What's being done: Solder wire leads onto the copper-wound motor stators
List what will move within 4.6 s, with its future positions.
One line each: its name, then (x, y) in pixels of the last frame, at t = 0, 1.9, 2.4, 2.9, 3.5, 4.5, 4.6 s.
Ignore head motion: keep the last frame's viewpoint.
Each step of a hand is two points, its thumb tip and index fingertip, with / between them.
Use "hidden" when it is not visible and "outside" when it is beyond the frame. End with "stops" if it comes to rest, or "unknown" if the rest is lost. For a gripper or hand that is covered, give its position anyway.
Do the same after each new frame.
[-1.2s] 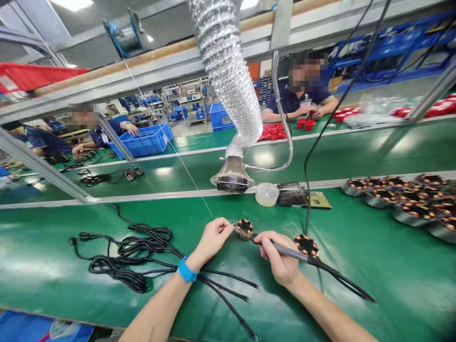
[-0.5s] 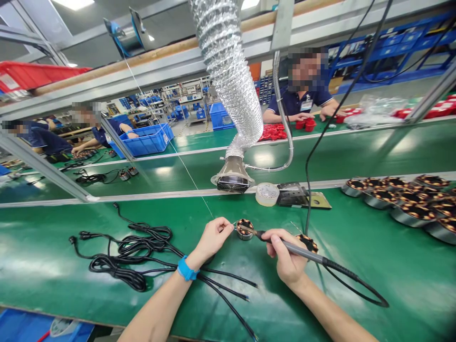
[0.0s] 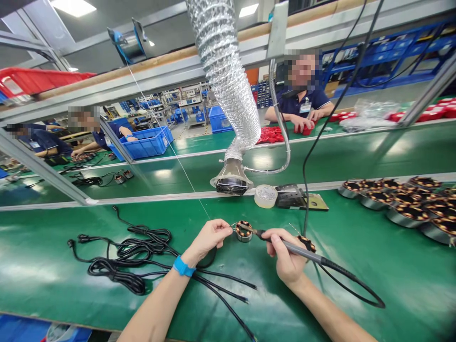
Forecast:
grey soldering iron: (292, 248) (306, 264) (376, 302) (308, 265) (258, 248) (265, 248) (263, 246)
copper-wound motor stator: (244, 231) hidden (238, 220) (236, 207) stops
copper-wound motor stator: (306, 246) (306, 246) (306, 246) (275, 249) (257, 251) (252, 246) (251, 244)
bundled black power cable: (152, 237) (213, 233) (164, 236) (155, 235) stops
left hand: (236, 229)/(229, 232) (215, 221)/(215, 220) (237, 228)/(240, 222) unknown
right hand: (272, 234)/(262, 239) (292, 240)/(276, 235) (355, 271)/(347, 258) (303, 257)/(291, 239) (249, 253)/(243, 235) (250, 249)/(247, 233) (250, 249)/(246, 233)

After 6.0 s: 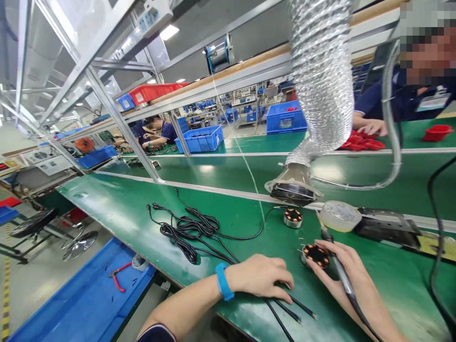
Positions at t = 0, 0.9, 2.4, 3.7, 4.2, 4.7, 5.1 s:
grey soldering iron: (339, 269) (350, 274) (321, 277) (378, 296) (374, 295) (386, 300) (380, 296)
copper-wound motor stator: (316, 257) (322, 264) hidden (324, 264) stops
bundled black power cable: (190, 228) (206, 241) (236, 245) (215, 233) stops
left hand: (291, 300)/(289, 291) (308, 250)/(302, 254) (315, 273)/(303, 273) (302, 242)/(294, 246) stops
right hand: (313, 256)/(316, 242) (318, 257)/(319, 241) (302, 261)/(299, 248) (345, 264)/(329, 266) (342, 263)/(325, 266) (350, 265)/(331, 265) (348, 264)/(330, 264)

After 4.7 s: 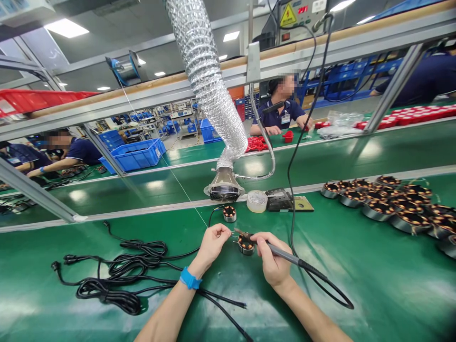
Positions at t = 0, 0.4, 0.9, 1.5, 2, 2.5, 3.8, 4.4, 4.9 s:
grey soldering iron: (279, 252) (276, 251) (269, 249) (246, 248) (250, 248) (252, 246) (286, 255) (284, 255) (258, 252)
right hand: (260, 236)/(251, 242) (258, 237)/(250, 241) (252, 235)/(244, 235) (240, 238)/(230, 226) (241, 238)/(232, 227) (242, 236)/(236, 225) (265, 238)/(256, 246) (262, 237)/(253, 242) (244, 235)/(238, 228)

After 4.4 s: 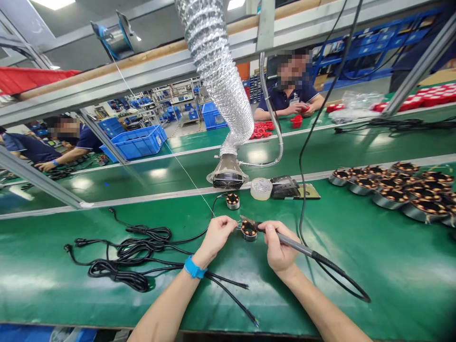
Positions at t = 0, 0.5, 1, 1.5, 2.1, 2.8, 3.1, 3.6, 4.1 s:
grey soldering iron: (290, 242) (263, 239) (253, 237) (251, 239) (253, 241) (284, 253) (281, 254) (287, 250) (288, 251)
right hand: (267, 225)/(258, 229) (249, 222)/(243, 216) (246, 225)/(235, 215) (245, 227)/(233, 216) (245, 227)/(235, 219) (263, 235)/(255, 245) (260, 236)/(253, 246) (267, 233)/(258, 242) (266, 231)/(257, 238)

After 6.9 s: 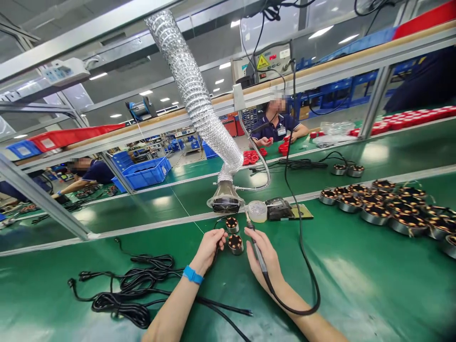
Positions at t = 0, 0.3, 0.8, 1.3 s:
bundled black power cable: (139, 279) (140, 279) (136, 281) (125, 284)
left hand: (227, 228)/(227, 237) (215, 218)/(217, 222) (194, 268)/(194, 267) (164, 266)/(166, 264)

